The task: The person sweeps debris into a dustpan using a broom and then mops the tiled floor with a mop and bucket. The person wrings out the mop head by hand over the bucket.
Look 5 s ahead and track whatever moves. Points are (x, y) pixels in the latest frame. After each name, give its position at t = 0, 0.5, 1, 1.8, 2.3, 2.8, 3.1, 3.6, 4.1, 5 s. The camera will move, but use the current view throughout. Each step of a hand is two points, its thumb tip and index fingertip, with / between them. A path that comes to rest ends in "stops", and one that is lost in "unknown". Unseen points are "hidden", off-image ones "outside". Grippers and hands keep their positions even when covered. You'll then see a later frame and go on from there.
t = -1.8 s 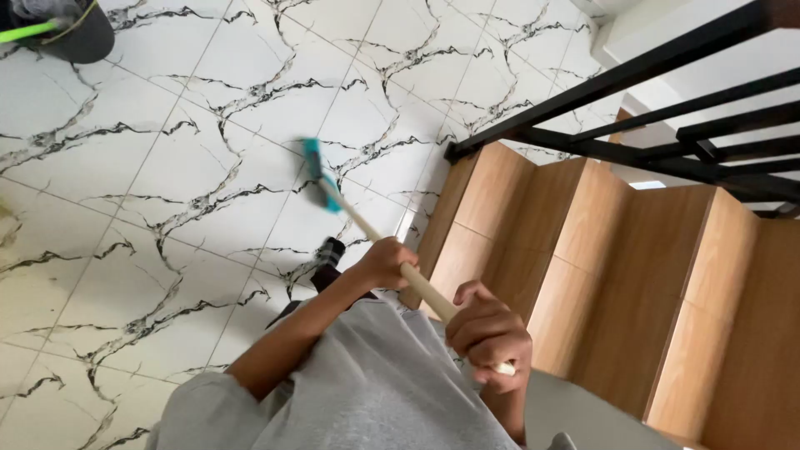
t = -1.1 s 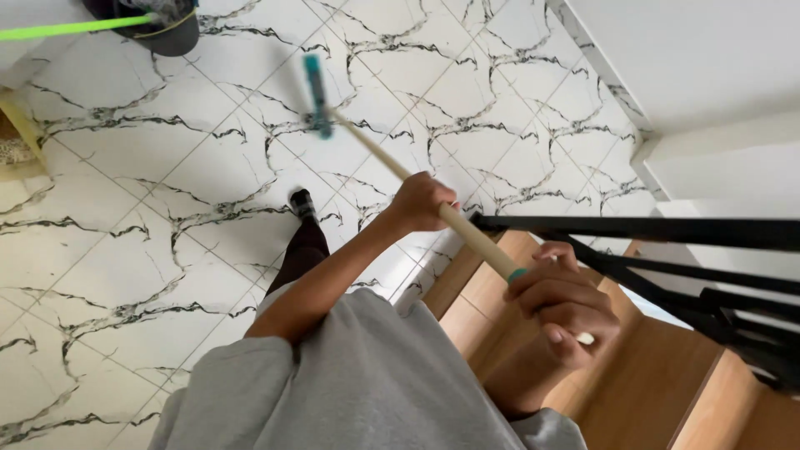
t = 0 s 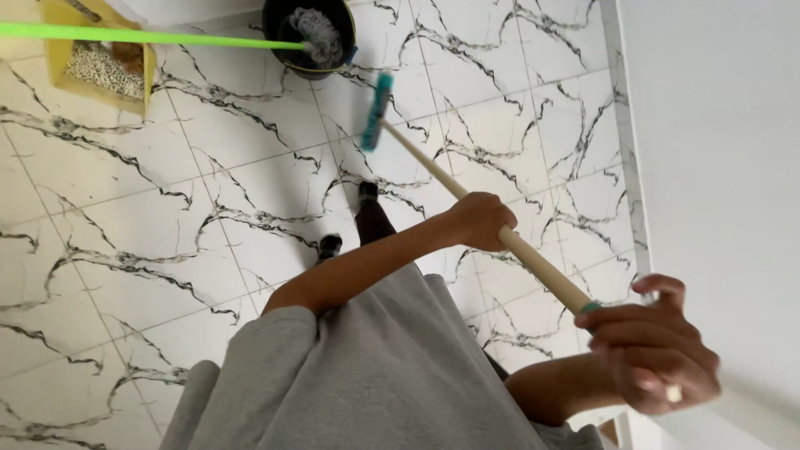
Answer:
teal broom with cream handle: (452, 186) (381, 98) (245, 28) (33, 64) outside outside (0, 87) outside outside outside
left hand: (507, 242)/(495, 236) (433, 127)/(422, 127) (315, 52)/(309, 70) (231, 43)/(209, 42) (103, 90)/(106, 105) outside/(117, 20) (150, 28)/(141, 49) outside/(62, 10) (3, 76)/(25, 93) outside
right hand: (648, 367)/(622, 358) (563, 75)/(544, 102) (333, 148)/(372, 115) outside outside outside outside unknown

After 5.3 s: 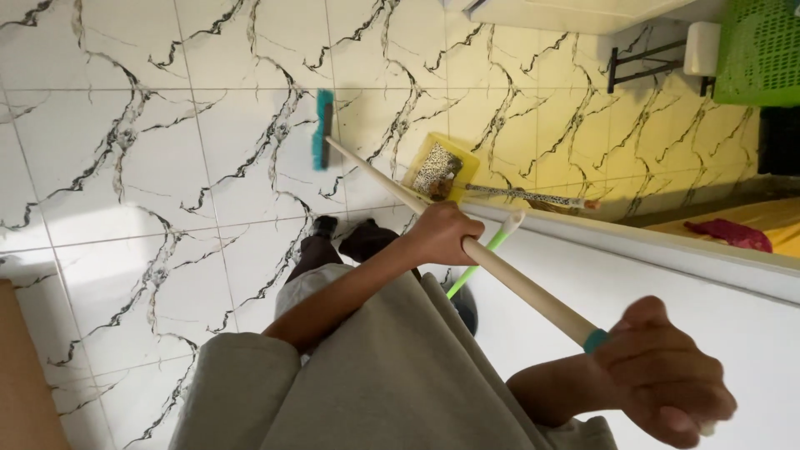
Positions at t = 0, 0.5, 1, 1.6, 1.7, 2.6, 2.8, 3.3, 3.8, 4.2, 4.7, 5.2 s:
teal broom with cream handle: (416, 205) (372, 149) (391, 47) (482, 30) (497, 5) outside outside outside outside outside outside (553, 38)
left hand: (482, 251)/(463, 244) (431, 193)/(416, 181) (451, 131)/(445, 115) (496, 132)/(484, 123) (508, 121)/(498, 113) (524, 4)/outside (561, 8)/outside (542, 48)/(546, 39) outside outside (567, 9)/(568, 22) (631, 147)/(640, 153)
right hand: (688, 398)/(663, 378) (537, 221)/(516, 238) (692, 147)/(651, 158) (699, 23)/(667, 67) (758, 13)/(721, 59) outside outside outside outside outside outside outside

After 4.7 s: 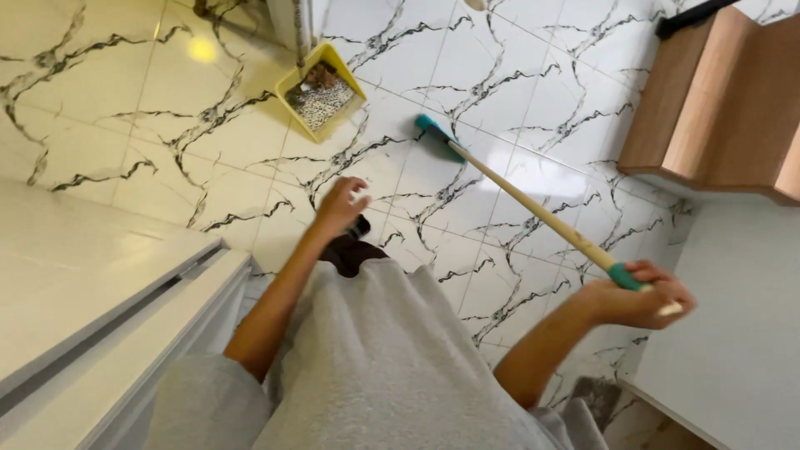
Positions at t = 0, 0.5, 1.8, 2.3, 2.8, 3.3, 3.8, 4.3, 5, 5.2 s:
teal broom with cream handle: (538, 210) (552, 167) (467, 51) (471, 10) (435, 57) (435, 16) (387, 39) (482, 104) (498, 210) (478, 179)
yellow dustpan with leopard-print handle: (320, 93) (320, 93) (327, 23) (260, 13) (202, 37) (207, 31) outside (268, 42) (318, 79) (322, 75)
left hand: (367, 200)/(363, 187) outside outside outside outside outside outside outside (273, 36)/(259, 35) (282, 38)/(273, 21)
right hand: (690, 288)/(668, 288) (650, 225)/(627, 227) (489, 111)/(478, 116) (532, 67)/(517, 95) (495, 92)/(485, 129) (490, 86)/(485, 117) (438, 65)/(439, 110) (539, 178)/(524, 189) (543, 309)/(527, 309) (497, 251)/(486, 256)

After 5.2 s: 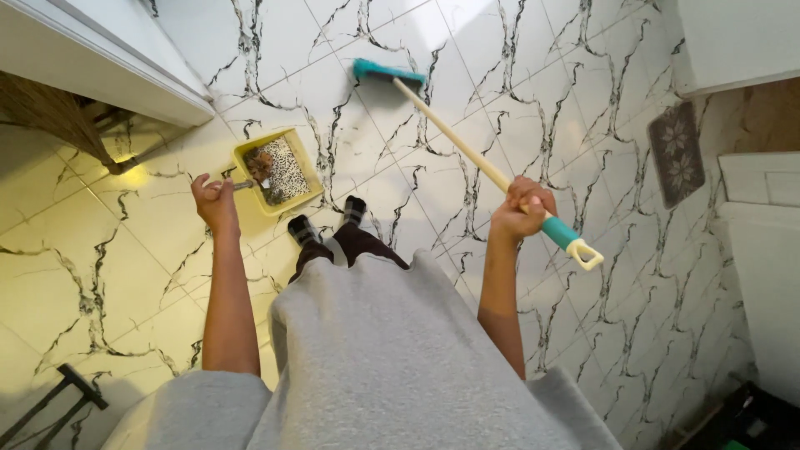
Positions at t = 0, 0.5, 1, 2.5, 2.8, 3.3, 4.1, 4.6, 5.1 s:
teal broom with cream handle: (472, 155) (515, 202) (450, 200) (525, 235) (535, 254) (476, 280) (451, 223) (345, 214) (433, 197)
yellow dustpan with leopard-print handle: (278, 171) (292, 168) (300, 170) (288, 167) (265, 172) (260, 169) (246, 183) (239, 198) (232, 198)
left hand: (229, 180)/(210, 176) (259, 173)/(259, 173) (285, 164)/(281, 165) (249, 167)/(244, 165) (243, 175)/(236, 172) (263, 188)/(259, 184) (201, 188)/(194, 186) (218, 196)/(211, 198) (184, 222)/(178, 221)
right hand: (537, 199)/(530, 206) (635, 256)/(615, 261) (533, 235)/(526, 241) (694, 337)/(658, 335) (654, 332)/(623, 327) (576, 337)/(549, 333) (638, 327)/(578, 306) (445, 238)/(425, 243) (624, 279)/(569, 265)

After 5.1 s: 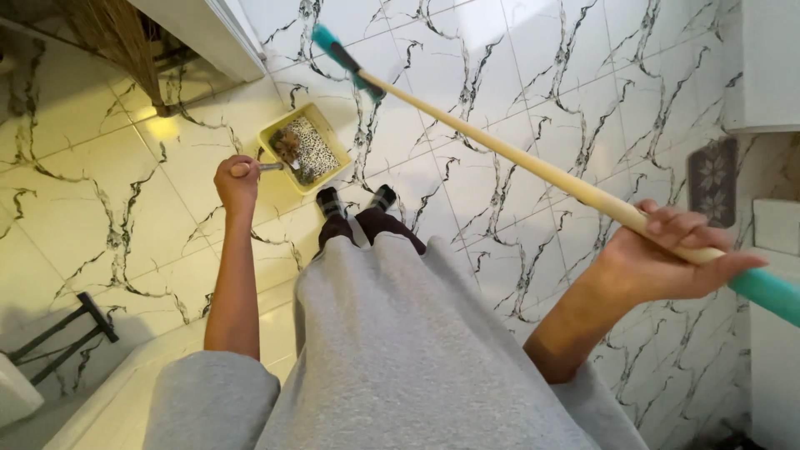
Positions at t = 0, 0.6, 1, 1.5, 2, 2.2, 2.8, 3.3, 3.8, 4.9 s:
teal broom with cream handle: (540, 167) (470, 166) (486, 166) (431, 119) (374, 163) (452, 136) (396, 239) (459, 175) (563, 41) (592, 91)
yellow dustpan with leopard-print handle: (304, 149) (287, 163) (276, 175) (262, 228) (262, 258) (256, 252) (188, 252) (185, 269) (270, 198) (340, 163)
left hand: (256, 165)/(251, 163) (272, 160)/(266, 162) (222, 200)/(218, 196) (186, 337)/(186, 340) outside/(225, 443) outside/(212, 442) outside outside (214, 342)/(223, 356) (299, 170)/(297, 176)
right hand: (752, 268)/(684, 251) (616, 192)/(575, 200) (728, 238)/(651, 235) (593, 64)/(546, 88) (436, 154)/(444, 145) (525, 131)/(534, 119) (498, 251)/(495, 222) (530, 176)/(534, 162) (682, 18)/(679, 29) (695, 117)/(682, 130)

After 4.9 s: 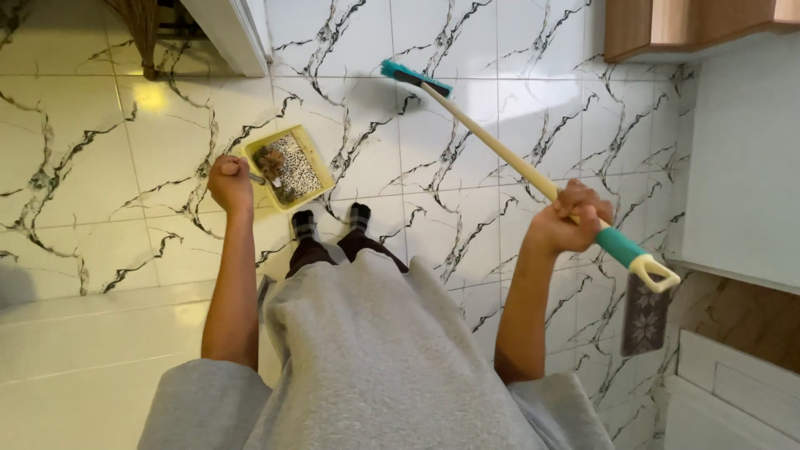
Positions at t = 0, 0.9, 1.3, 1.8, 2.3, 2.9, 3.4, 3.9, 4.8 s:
teal broom with cream handle: (515, 162) (523, 204) (495, 170) (472, 210) (529, 202) (451, 197) (474, 172) (331, 174) (273, 170)
yellow dustpan with leopard-print handle: (288, 167) (292, 160) (310, 151) (319, 154) (304, 156) (294, 166) (271, 175) (182, 205) (115, 184)
left hand: (243, 160)/(239, 165) (275, 163)/(269, 164) (312, 143)/(309, 141) (339, 137)/(334, 139) (268, 142)/(264, 142) (291, 151)/(285, 150) (149, 213)/(148, 205) outside outside
right hand: (591, 207)/(582, 218) (640, 261)/(617, 268) (556, 223)/(551, 237) (605, 269)/(587, 277) (624, 267)/(609, 273) (556, 230)/(545, 241) (612, 243)/(582, 237) (365, 219)/(383, 218) (333, 197)/(348, 194)

